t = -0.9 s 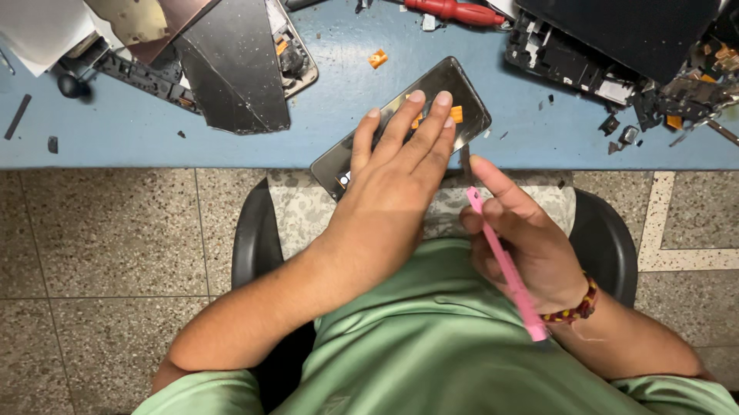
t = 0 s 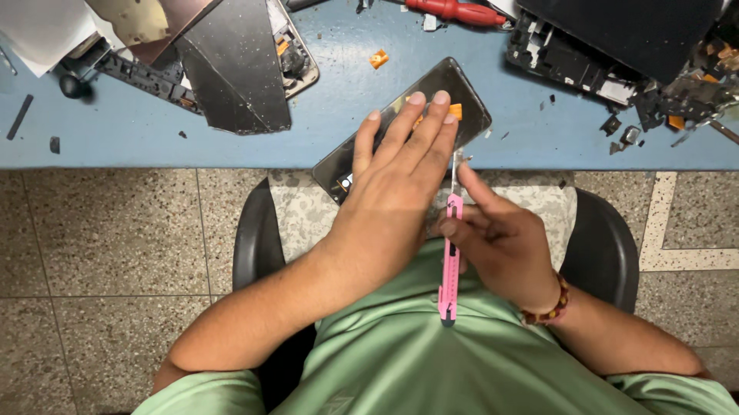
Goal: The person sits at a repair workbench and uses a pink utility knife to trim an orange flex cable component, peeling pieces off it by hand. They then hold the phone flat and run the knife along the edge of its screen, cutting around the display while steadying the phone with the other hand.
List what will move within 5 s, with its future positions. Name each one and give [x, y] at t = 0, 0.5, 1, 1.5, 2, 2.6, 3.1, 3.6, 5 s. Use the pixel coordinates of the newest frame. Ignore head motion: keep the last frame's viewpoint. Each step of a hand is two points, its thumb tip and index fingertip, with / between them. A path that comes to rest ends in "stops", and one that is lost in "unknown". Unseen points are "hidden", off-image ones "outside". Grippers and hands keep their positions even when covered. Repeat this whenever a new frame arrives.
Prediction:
pink utility knife: [451, 240] [496, 252] [474, 243] [516, 219] [481, 226] [478, 218] [487, 218] [483, 205] [542, 191]
left hand: [432, 212]/[449, 116] [405, 196]/[450, 114] [410, 199]/[445, 112] [396, 197]/[443, 124] [421, 193]/[440, 113] [402, 197]/[446, 130] [396, 196]/[444, 127] [403, 197]/[449, 130] [401, 181]/[436, 130]
right hand: [451, 230]/[461, 169] [493, 210]/[467, 171] [469, 230]/[471, 173] [508, 208]/[512, 157] [480, 211]/[502, 160] [480, 197]/[500, 172] [494, 182]/[505, 174] [481, 177]/[505, 168] [546, 161]/[551, 132]

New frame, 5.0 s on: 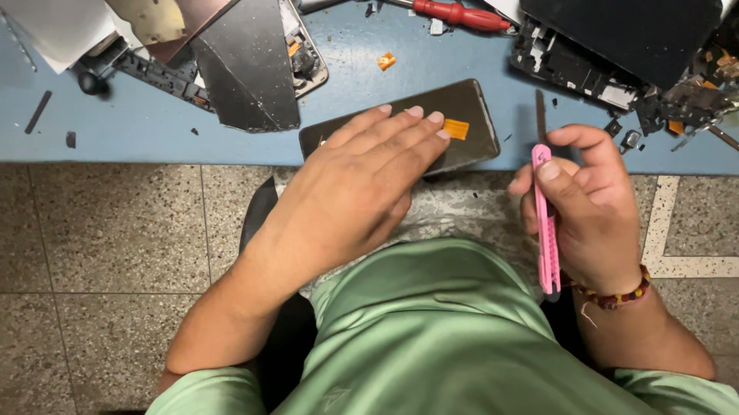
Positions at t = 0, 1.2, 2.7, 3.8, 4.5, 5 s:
pink utility knife: [544, 196] [556, 200] [567, 205] [527, 214] [521, 215] [525, 211]
black phone screen with orange flex cable: [400, 134] [379, 98] [410, 131] [426, 140] [432, 140] [432, 138]
left hand: [404, 183]/[440, 133] [363, 119]/[390, 80] [421, 191]/[419, 156] [441, 194]/[444, 149] [449, 194]/[452, 149] [445, 190]/[451, 145]
right hand: [549, 166]/[554, 137] [570, 172]/[555, 144] [526, 190]/[531, 148] [479, 180]/[485, 164] [484, 177]/[488, 167] [485, 175]/[490, 163]

